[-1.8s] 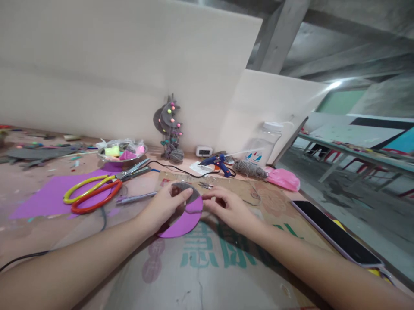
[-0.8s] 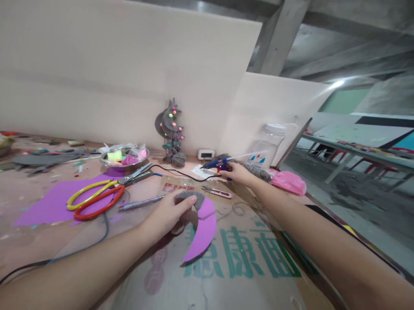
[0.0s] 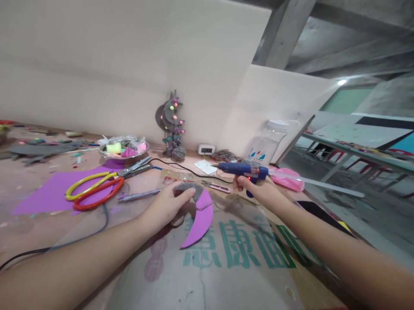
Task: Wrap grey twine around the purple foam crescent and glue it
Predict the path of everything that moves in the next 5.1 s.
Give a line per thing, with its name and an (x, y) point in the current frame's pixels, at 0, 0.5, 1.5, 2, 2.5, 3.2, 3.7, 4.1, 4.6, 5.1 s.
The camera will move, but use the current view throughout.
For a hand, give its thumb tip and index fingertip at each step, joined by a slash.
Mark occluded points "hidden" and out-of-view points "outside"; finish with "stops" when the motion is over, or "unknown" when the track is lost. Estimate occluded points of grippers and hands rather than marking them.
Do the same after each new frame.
purple foam crescent partly wrapped in grey twine: (204, 209) (201, 214) (199, 218) (199, 218) (200, 217) (200, 216) (201, 216) (202, 215) stops
blue hot glue gun: (246, 171) (237, 209) (233, 214) (234, 215) (237, 212) (238, 206) (239, 203) (239, 201) (249, 163) (220, 157)
right hand: (237, 176)/(237, 189) (227, 218)/(233, 216) (222, 222)/(230, 222) (221, 223)/(232, 221) (224, 218)/(234, 219) (228, 213)/(233, 212) (228, 208)/(230, 207) (228, 205)/(227, 201) (241, 169)/(238, 178) (219, 161)/(221, 165)

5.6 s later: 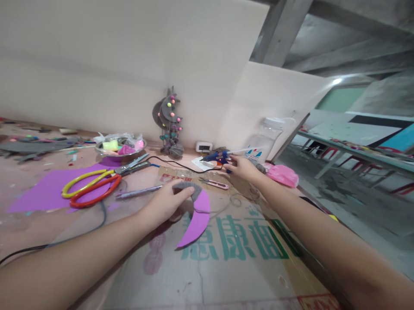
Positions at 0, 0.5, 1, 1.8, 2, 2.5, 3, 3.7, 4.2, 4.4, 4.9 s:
purple foam crescent partly wrapped in grey twine: (201, 210) (201, 206) (201, 215) (202, 215) (202, 216) (204, 222) (208, 206) (211, 212) (211, 211) stops
grey twine strand: (212, 213) (210, 207) (206, 205) (212, 201) (212, 198) (213, 200) (221, 184) (211, 197) (209, 194) hidden hidden
left hand: (197, 188)/(192, 191) (195, 185)/(190, 190) (199, 194)/(195, 197) (198, 194)/(193, 200) (199, 198)/(193, 204) (202, 203)/(196, 210) (197, 185)/(191, 194) (202, 198)/(201, 198) (202, 195)/(201, 200) (194, 180)/(197, 184) (187, 177)/(184, 192)
right hand: (225, 164)/(226, 161) (209, 209)/(212, 202) (213, 204)/(209, 204) (218, 197)/(219, 202) (217, 193)/(217, 199) (217, 193)/(216, 197) (226, 182)/(223, 185) (210, 201)/(212, 212) (211, 200)/(212, 210) (212, 196)/(213, 208) (214, 196)/(216, 208)

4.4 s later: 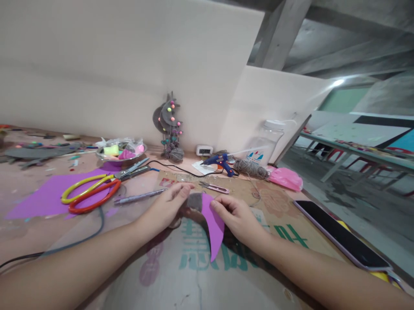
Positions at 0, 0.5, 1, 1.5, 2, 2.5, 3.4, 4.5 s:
purple foam crescent partly wrapped in grey twine: (212, 215) (212, 215) (214, 214) (205, 229) (204, 235) (205, 235) (212, 226) (213, 217)
left hand: (192, 185)/(196, 188) (185, 182)/(182, 197) (198, 197)/(193, 205) (199, 199)/(194, 209) (200, 205)/(193, 216) (201, 205)/(192, 216) (202, 209)/(199, 210) (197, 194)/(194, 201)
right hand: (211, 201)/(213, 214) (212, 201)/(216, 214) (214, 198)/(220, 213) (210, 206)/(205, 189) (209, 205)/(209, 209) (209, 202)/(205, 203) (207, 209)/(214, 223) (211, 201)/(215, 215)

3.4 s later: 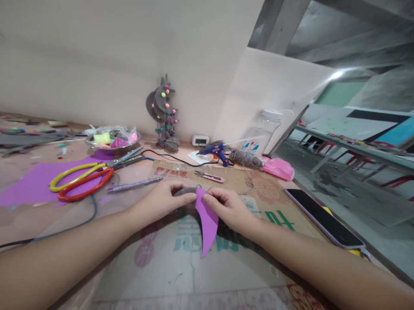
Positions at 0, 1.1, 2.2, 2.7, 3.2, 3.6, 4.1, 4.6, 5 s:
purple foam crescent partly wrapped in grey twine: (206, 212) (207, 204) (204, 203) (203, 204) (202, 202) (201, 202) (206, 204) (200, 195) (207, 209)
grey twine strand: (200, 188) hidden hidden hidden (209, 183) (211, 180) (213, 176) (215, 173) (213, 176)
left hand: (197, 196)/(195, 198) (192, 181)/(190, 188) (191, 183)/(183, 194) (190, 182)/(183, 193) (190, 179)/(183, 190) (191, 179)/(182, 189) (196, 189)/(191, 194) (186, 177)/(181, 188) (192, 186)/(184, 198)
right hand: (202, 196)/(209, 209) (206, 188)/(210, 201) (205, 188)/(210, 201) (204, 187)/(212, 202) (211, 182)/(215, 188) (204, 189)/(207, 198) (207, 187)/(210, 198) (220, 172)/(219, 174) (210, 178)/(207, 172)

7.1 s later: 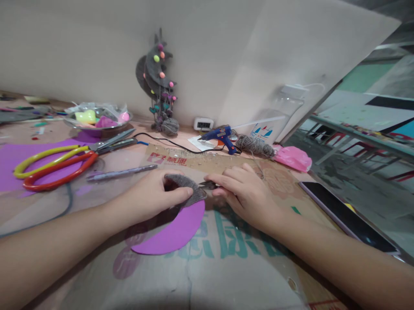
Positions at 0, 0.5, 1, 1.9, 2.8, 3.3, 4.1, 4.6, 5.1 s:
purple foam crescent partly wrapped in grey twine: (190, 216) (188, 218) (188, 219) (186, 222) (186, 220) (185, 222) (188, 217) (194, 208) (200, 205)
small metal thread snips: (209, 185) (208, 187) (206, 189) (206, 193) (206, 192) (206, 195) (214, 189) (227, 198) (228, 191)
left hand: (191, 191)/(188, 197) (190, 192)/(187, 199) (188, 193)/(185, 200) (187, 197)/(185, 203) (188, 196)/(186, 202) (187, 198)/(186, 204) (189, 193)/(189, 198) (192, 175)/(183, 196) (190, 185)/(186, 200)
right hand: (213, 191)/(207, 179) (213, 192)/(205, 182) (212, 193)/(204, 183) (211, 197)/(202, 188) (210, 199)/(203, 185) (211, 200)/(203, 188) (215, 194)/(207, 184) (205, 200)/(205, 208) (208, 191)/(212, 202)

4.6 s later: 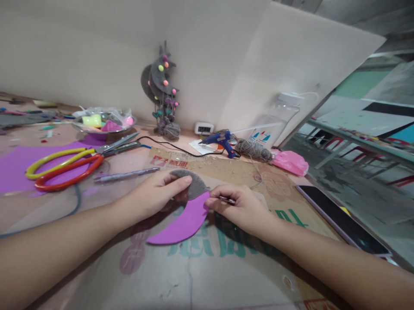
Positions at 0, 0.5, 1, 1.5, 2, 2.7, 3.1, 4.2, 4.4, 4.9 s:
small metal thread snips: (226, 200) (227, 193) (227, 190) (213, 198) (208, 198) (206, 199) (208, 193) (205, 198) (208, 196) (206, 199)
left hand: (194, 178)/(185, 197) (192, 187)/(187, 201) (194, 182)/(186, 198) (195, 185)/(193, 198) (193, 186)/(189, 198) stops
right hand: (205, 201)/(205, 209) (208, 193)/(212, 204) (214, 190)/(219, 190) (215, 205)/(211, 191) (214, 200)/(209, 195) (213, 199)/(206, 196) (214, 198)/(209, 190) (213, 198)/(207, 195) stops

